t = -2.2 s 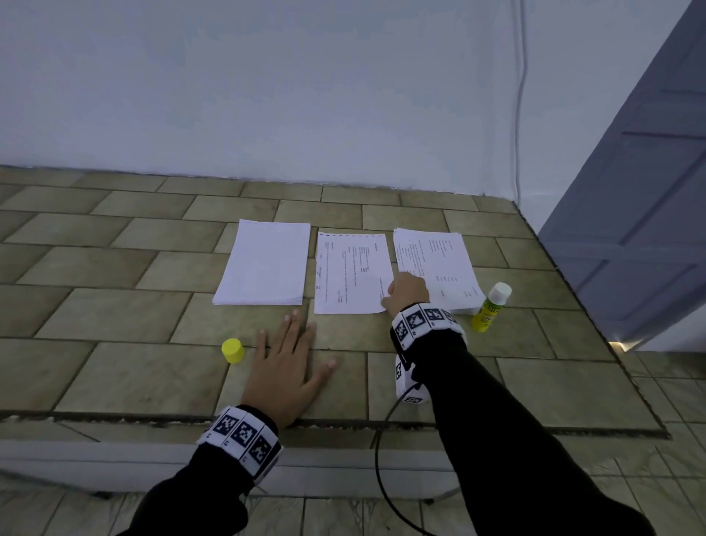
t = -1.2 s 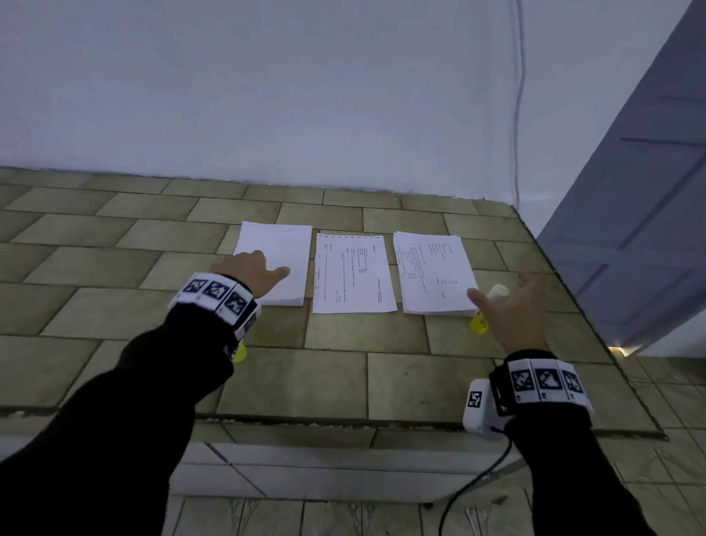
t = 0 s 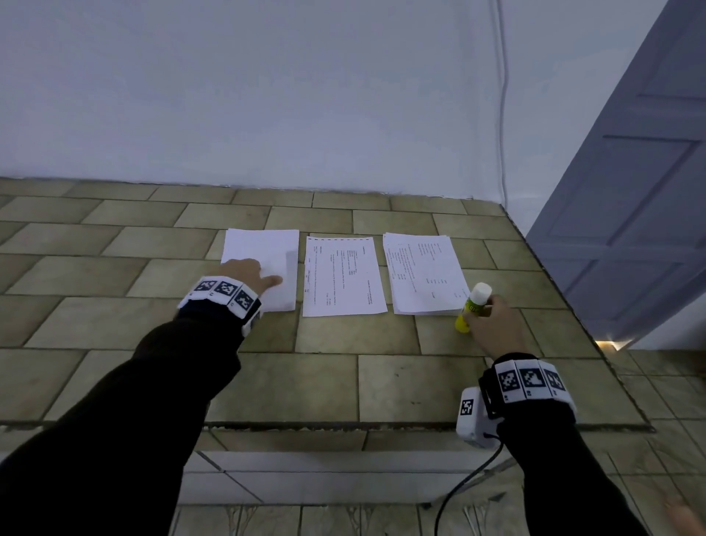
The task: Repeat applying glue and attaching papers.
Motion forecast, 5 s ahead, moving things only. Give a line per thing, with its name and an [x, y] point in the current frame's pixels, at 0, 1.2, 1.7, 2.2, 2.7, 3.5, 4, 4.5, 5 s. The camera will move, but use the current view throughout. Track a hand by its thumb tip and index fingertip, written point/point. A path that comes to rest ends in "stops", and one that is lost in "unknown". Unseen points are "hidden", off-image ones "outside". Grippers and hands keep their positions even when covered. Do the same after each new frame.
yellow glue stick: [473, 308] [399, 321] [332, 321] [310, 314] [418, 313] [338, 341] [394, 346] [300, 383] [409, 382]
blank white sheet with punched edge: [260, 266] [354, 379] [346, 389] stops
left hand: [279, 274]/[253, 269] [316, 381]/[308, 331] [318, 387]/[299, 334] [319, 388]/[297, 333] [314, 388]/[295, 333] [324, 397]/[296, 334] [326, 404]/[297, 332] [323, 404]/[296, 355] [330, 412]/[294, 333]
right hand: [467, 312]/[479, 305] [395, 326]/[399, 315] [324, 326]/[333, 312] [304, 323]/[313, 307] [408, 317]/[420, 309] [334, 354]/[341, 350] [380, 358]/[388, 359] [295, 396]/[302, 382] [399, 397]/[398, 386]

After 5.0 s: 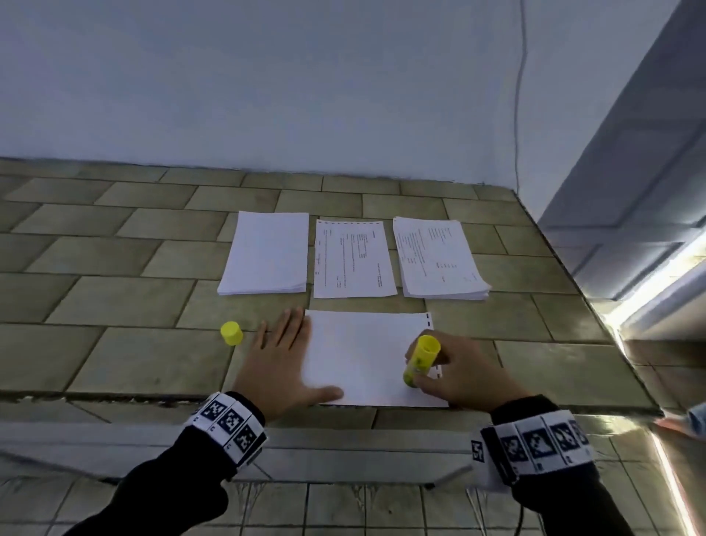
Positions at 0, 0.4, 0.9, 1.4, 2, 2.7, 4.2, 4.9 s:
yellow glue stick: [420, 360] [390, 346] [312, 345] [347, 313] [369, 319] [411, 354] [492, 294] [492, 293]
right hand: [410, 375]/[409, 364] [380, 361]/[386, 359] [313, 361]/[315, 350] [342, 331]/[351, 325] [366, 334]/[373, 329] [403, 367]/[403, 357] [481, 301]/[500, 292] [410, 279]/[431, 267]

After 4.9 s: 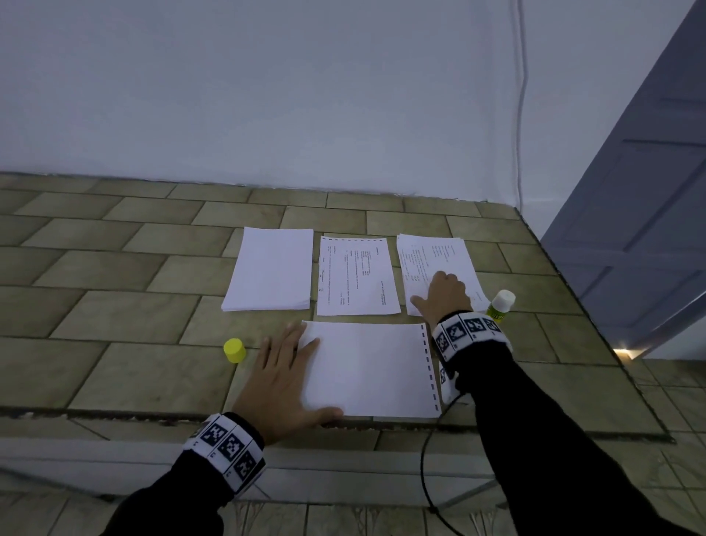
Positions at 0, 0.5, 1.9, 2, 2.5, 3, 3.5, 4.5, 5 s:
printed sheet with text and figures: [439, 270] [421, 269] [362, 346] [362, 351] [363, 361] [364, 365] stops
left hand: [342, 410]/[317, 338] [339, 405]/[315, 337] [299, 349]/[310, 339] [300, 350]/[312, 341] [303, 360]/[313, 350] [303, 366]/[310, 353] [303, 371]/[307, 356] [323, 358]/[316, 339] [321, 361]/[314, 334]
right hand: [412, 296]/[433, 285] [408, 294]/[428, 288] [424, 372]/[424, 357] [423, 377]/[422, 359] [422, 389]/[417, 361] [422, 397]/[417, 362] [421, 396]/[418, 364] [329, 361]/[336, 326] [402, 348]/[426, 325]

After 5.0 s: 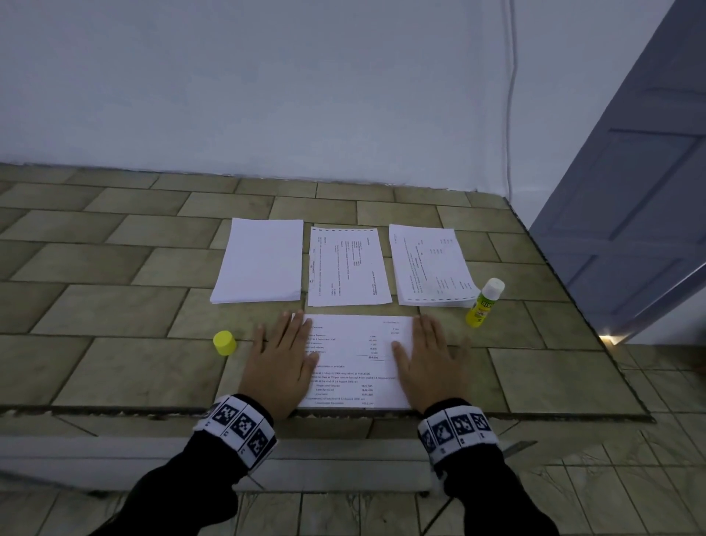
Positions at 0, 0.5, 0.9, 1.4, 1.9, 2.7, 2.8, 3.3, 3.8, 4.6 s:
printed sheet with text and figures: [356, 360] [356, 360] [356, 360] [356, 360] [356, 360] [374, 253] [367, 229] [345, 264] stops
left hand: [314, 352]/[306, 326] [315, 345]/[306, 332] [316, 347]/[301, 332] [315, 353]/[302, 332] [330, 358]/[304, 313] [330, 357]/[306, 312] [329, 356]/[308, 312] [329, 355]/[310, 315] [324, 342]/[314, 305] [296, 291]/[262, 286]
right hand: [394, 338]/[418, 315] [335, 360]/[344, 321] [340, 343]/[356, 317] [394, 339]/[409, 313] [404, 327]/[398, 316] [444, 248]/[438, 245] [431, 246]/[430, 237] [376, 286]/[381, 278] [379, 263]/[383, 257] [470, 300]/[489, 293]

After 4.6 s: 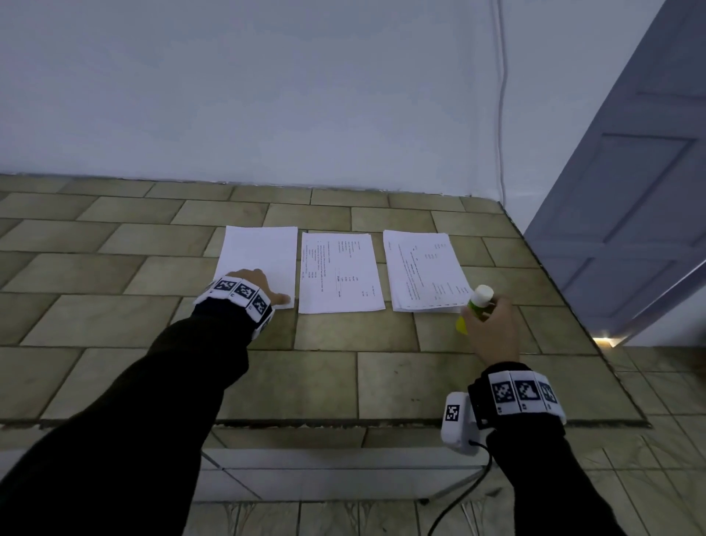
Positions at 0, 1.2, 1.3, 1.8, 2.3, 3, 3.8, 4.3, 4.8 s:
yellow glue stick: [474, 309] [451, 315] [442, 315] [362, 306] [314, 299] [425, 304] [353, 327] [389, 337] [341, 366]
blank white sheet with punched edge: [256, 263] [367, 364] [367, 361] [353, 372] stops
left hand: [291, 299]/[256, 294] [317, 401]/[344, 350] [314, 391]/[331, 341] [321, 367]/[305, 325] [321, 368]/[304, 325] [323, 373]/[303, 325] [328, 385]/[302, 324] [317, 367]/[303, 325] [306, 360]/[302, 326]
right hand: [464, 306]/[484, 299] [445, 318]/[453, 298] [432, 313]/[437, 292] [349, 312]/[363, 285] [310, 309]/[313, 287] [416, 315]/[427, 290] [352, 336]/[361, 332] [377, 348]/[384, 346] [337, 379]/[344, 370]

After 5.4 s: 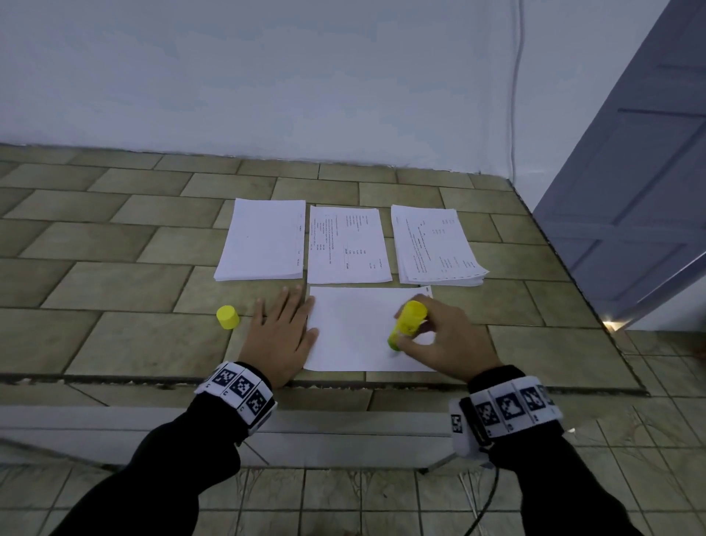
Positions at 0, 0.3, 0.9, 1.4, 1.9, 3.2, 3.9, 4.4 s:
yellow glue stick: [406, 325] [325, 332] [326, 278] [370, 315] [372, 290] [423, 270] [484, 283] [492, 282]
left hand: [314, 327]/[311, 296] [316, 324]/[312, 295] [310, 327]/[310, 296] [335, 343]/[311, 293] [334, 344]/[310, 292] [335, 345]/[315, 296] [333, 342]/[314, 295] [330, 335]/[313, 293]
right hand: [396, 335]/[401, 327] [318, 346]/[323, 334] [327, 291]/[331, 284] [366, 328]/[371, 321] [373, 303]/[376, 297] [420, 280]/[424, 278] [477, 291]/[493, 276] [456, 311]/[476, 319]

